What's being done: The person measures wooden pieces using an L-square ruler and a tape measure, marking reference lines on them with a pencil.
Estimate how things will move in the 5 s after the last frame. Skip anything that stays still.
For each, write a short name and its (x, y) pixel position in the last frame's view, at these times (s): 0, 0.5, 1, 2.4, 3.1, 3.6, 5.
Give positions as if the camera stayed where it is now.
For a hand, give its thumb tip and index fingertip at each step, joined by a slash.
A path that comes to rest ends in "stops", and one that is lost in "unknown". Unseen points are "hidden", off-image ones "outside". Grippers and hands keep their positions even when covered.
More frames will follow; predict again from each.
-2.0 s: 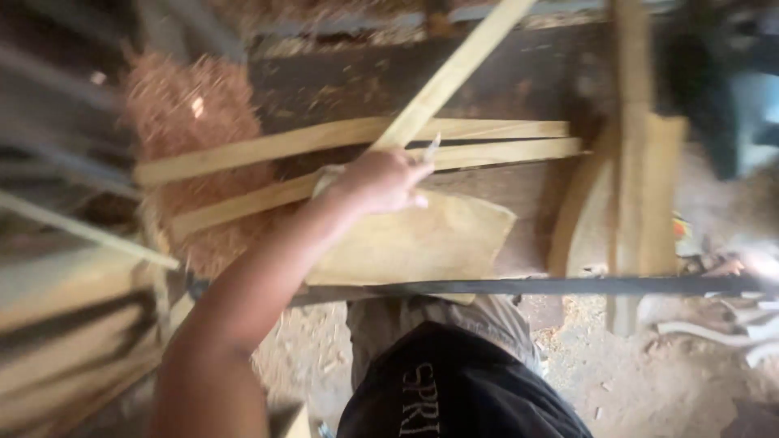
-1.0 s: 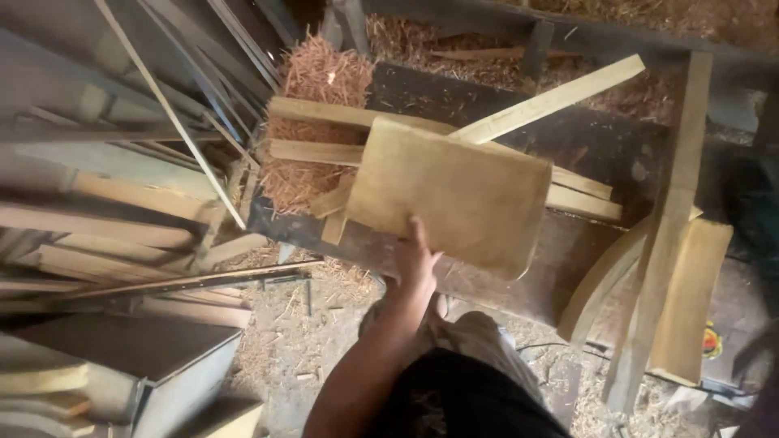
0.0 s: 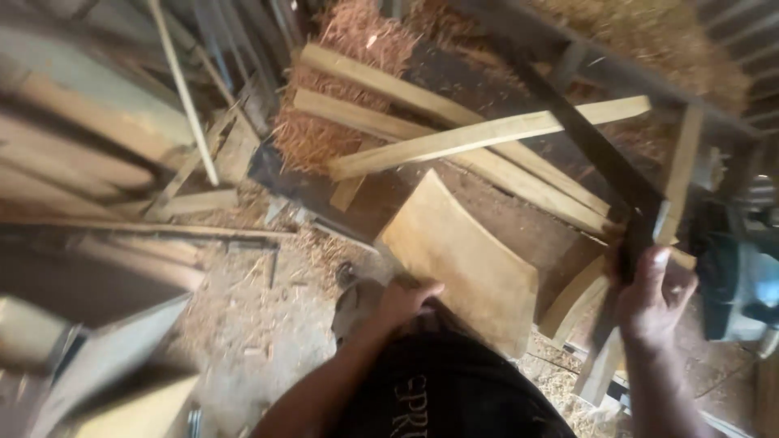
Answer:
wide curved wooden panel: (460, 262) (459, 143) (456, 152) (463, 142) (468, 138) (481, 130) (481, 130)
metal L-square ruler: (633, 189) (752, 198) (520, 165) (422, 129) (423, 125) (410, 117) (421, 109)
yellow pencil: hidden hidden hidden hidden hidden (345, 119) (382, 118)
left hand: (436, 308)/(433, 283) (428, 163)/(423, 166) (408, 198)/(422, 213) (381, 157)/(386, 154) (377, 155)/(384, 156) (339, 123)/(345, 114) (401, 108)/(401, 103)
right hand: (653, 256)/(611, 267) (761, 344)/(713, 300) (531, 226)/(539, 212) (416, 199)/(401, 162) (415, 199)/(402, 161) (423, 191)/(404, 159) (429, 200)/(406, 167)

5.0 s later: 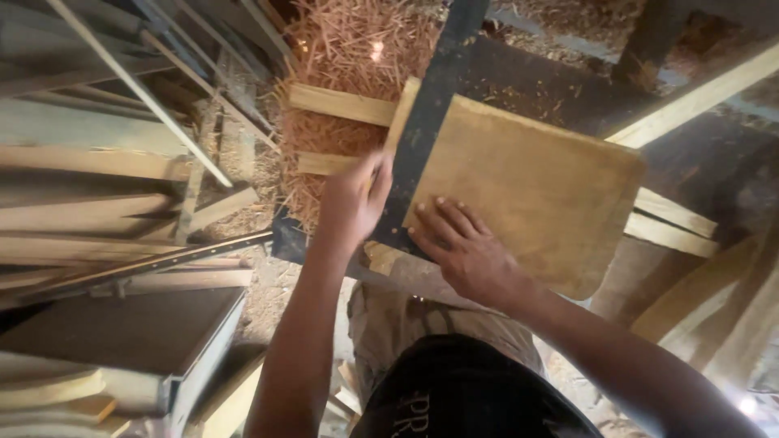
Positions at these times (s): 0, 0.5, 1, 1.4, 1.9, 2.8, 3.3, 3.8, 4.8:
wide curved wooden panel: (511, 189) (511, 189) (511, 189) (511, 189) (511, 189) (450, 162) (449, 119) stops
metal L-square ruler: (417, 140) (407, 149) (417, 140) (412, 145) (463, 187) (639, 211) (648, 174) stops
yellow pencil: (369, 183) (349, 224) (343, 214) (346, 213) (396, 288) (566, 189) (490, 254) (517, 310) (393, 272)
yellow and black tape measure: hidden hidden hidden hidden hidden (737, 336) hidden hidden (453, 306)
left hand: (391, 164)/(390, 154) (376, 209)/(374, 207) (376, 195)/(370, 199) (379, 196)/(371, 197) (442, 273)/(439, 264) (584, 215)/(600, 173) (507, 259)/(516, 226) (554, 329)/(559, 306) (442, 336)/(440, 296)
right hand: (447, 262)/(413, 229) (445, 258)/(408, 223) (459, 257)/(446, 217) (463, 266)/(441, 217) (467, 312)/(483, 249) (590, 286)/(556, 287) (707, 288)/(707, 283) unknown

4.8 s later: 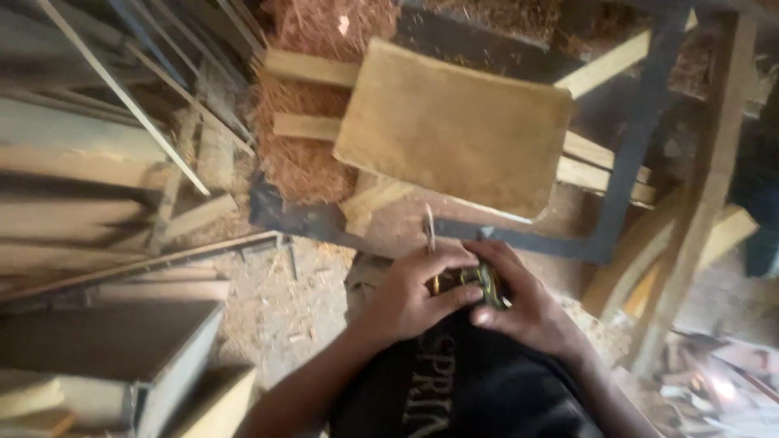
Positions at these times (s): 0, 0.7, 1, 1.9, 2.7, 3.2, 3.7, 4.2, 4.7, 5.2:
yellow and black tape measure: (477, 285) (582, 271) (591, 248) (587, 250) (579, 251) (578, 247) (579, 247) (583, 245) (602, 265) (656, 139)
left hand: (475, 294)/(472, 260) (360, 202)/(358, 200) (355, 177)/(355, 170) (348, 169)/(345, 159) (346, 176)/(343, 168) (344, 174)/(342, 165) (344, 170)/(340, 161) (346, 163)/(342, 156) (341, 178)/(342, 173) (392, 52)/(381, 54)
right hand: (480, 316)/(476, 244) (566, 281)/(565, 263) (573, 245)/(579, 241) (570, 241)/(573, 239) (560, 244)/(563, 240) (561, 241)/(566, 236) (564, 242)/(567, 238) (562, 242)/(567, 235) (579, 255)/(586, 247) (634, 136)/(641, 135)

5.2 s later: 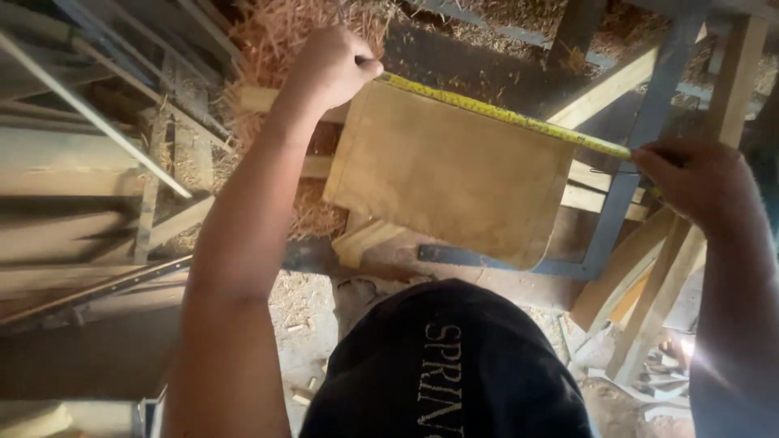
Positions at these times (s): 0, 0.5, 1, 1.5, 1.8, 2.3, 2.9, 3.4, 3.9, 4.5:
wide curved wooden panel: (453, 173) (453, 173) (453, 173) (453, 173) (453, 173) (456, 156) (448, 220) (438, 229) (449, 258) (479, 218)
yellow pencil: hidden hidden hidden hidden hidden (314, 112) hidden hidden hidden (344, 158)
yellow and black tape measure: (663, 164) (654, 152) (653, 151) (657, 142) (687, 190) (583, 200) (602, 226) (576, 238) (552, 255) (592, 239)
left hand: (379, 64)/(367, 66) (381, 57)/(373, 55) (381, 41)/(375, 41) (382, 32)/(375, 31) (356, 34)/(339, 41) (375, 119)/(349, 121) (340, 179)/(341, 193) (318, 180)/(321, 185) (353, 229)/(355, 227) (385, 211)/(382, 187)
right hand: (640, 159)/(646, 155) (632, 145)/(638, 143) (629, 140)/(628, 141) (630, 134)/(632, 134) (674, 166)/(668, 169) (585, 169)/(568, 171) (594, 191)/(579, 197) (582, 217)/(567, 213) (555, 229)/(542, 230) (612, 217)/(602, 221)

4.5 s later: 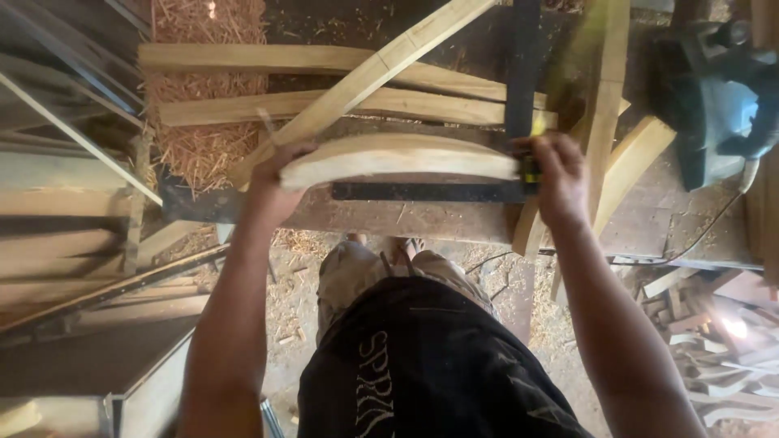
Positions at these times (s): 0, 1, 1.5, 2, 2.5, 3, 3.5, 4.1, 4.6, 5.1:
wide curved wooden panel: (402, 161) (405, 156) (405, 156) (405, 156) (405, 156) (405, 156) (386, 152) (445, 209) (435, 169) (404, 165)
yellow pencil: (268, 127) (228, 145) (211, 122) (459, 193) (367, 73) (371, 212) (254, 153) (287, 170) (284, 176) (281, 183)
yellow and black tape measure: (531, 168) (574, 172) (580, 176) (546, 255) (667, 252) (643, 231) (495, 170) (522, 181) (542, 190) (560, 178)
left hand: (319, 173)/(313, 152) (278, 171)/(286, 152) (296, 157)/(299, 150) (483, 235)/(485, 232) (432, 134)/(426, 105) (420, 221)/(413, 202) (305, 164)/(300, 153) (326, 175)/(328, 177) (319, 162)/(333, 162) (346, 170)/(334, 162)
right hand: (543, 140)/(536, 147) (585, 146)/(592, 150) (581, 172)/(581, 153) (529, 267)/(528, 239) (665, 230)/(661, 221) (654, 207)/(678, 201) (474, 161)/(494, 135) (528, 170)/(519, 175) (575, 146)/(540, 153) (566, 142)/(568, 147)

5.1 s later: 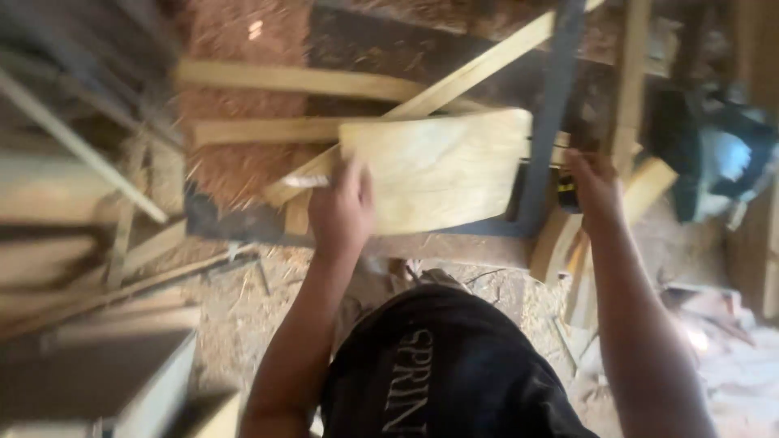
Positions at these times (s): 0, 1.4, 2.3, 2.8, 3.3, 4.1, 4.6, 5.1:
wide curved wooden panel: (432, 170) (416, 174) stops
metal L-square ruler: (543, 146) (403, 127) (424, 142) (431, 149) (442, 145) (445, 144) (446, 146) (450, 134)
yellow pencil: (307, 181) hidden (318, 281) (323, 272) (281, 250) (324, 181) (328, 171) (332, 179)
yellow and black tape measure: (568, 191) (563, 260) hidden hidden hidden hidden hidden hidden
left hand: (374, 171)/(362, 163) (341, 194)/(355, 200) (368, 251)/(351, 247) (369, 256)/(361, 256) (299, 230)/(289, 227) (342, 167)/(323, 153) (343, 159)/(328, 146) (348, 159)/(333, 144)
right hand: (574, 158)/(572, 162) (448, 150)/(430, 114) (449, 142)/(439, 110) (460, 151)/(447, 120) (464, 145)/(451, 120) (466, 147)/(456, 127) (464, 146)/(455, 128) (461, 139)/(453, 106)

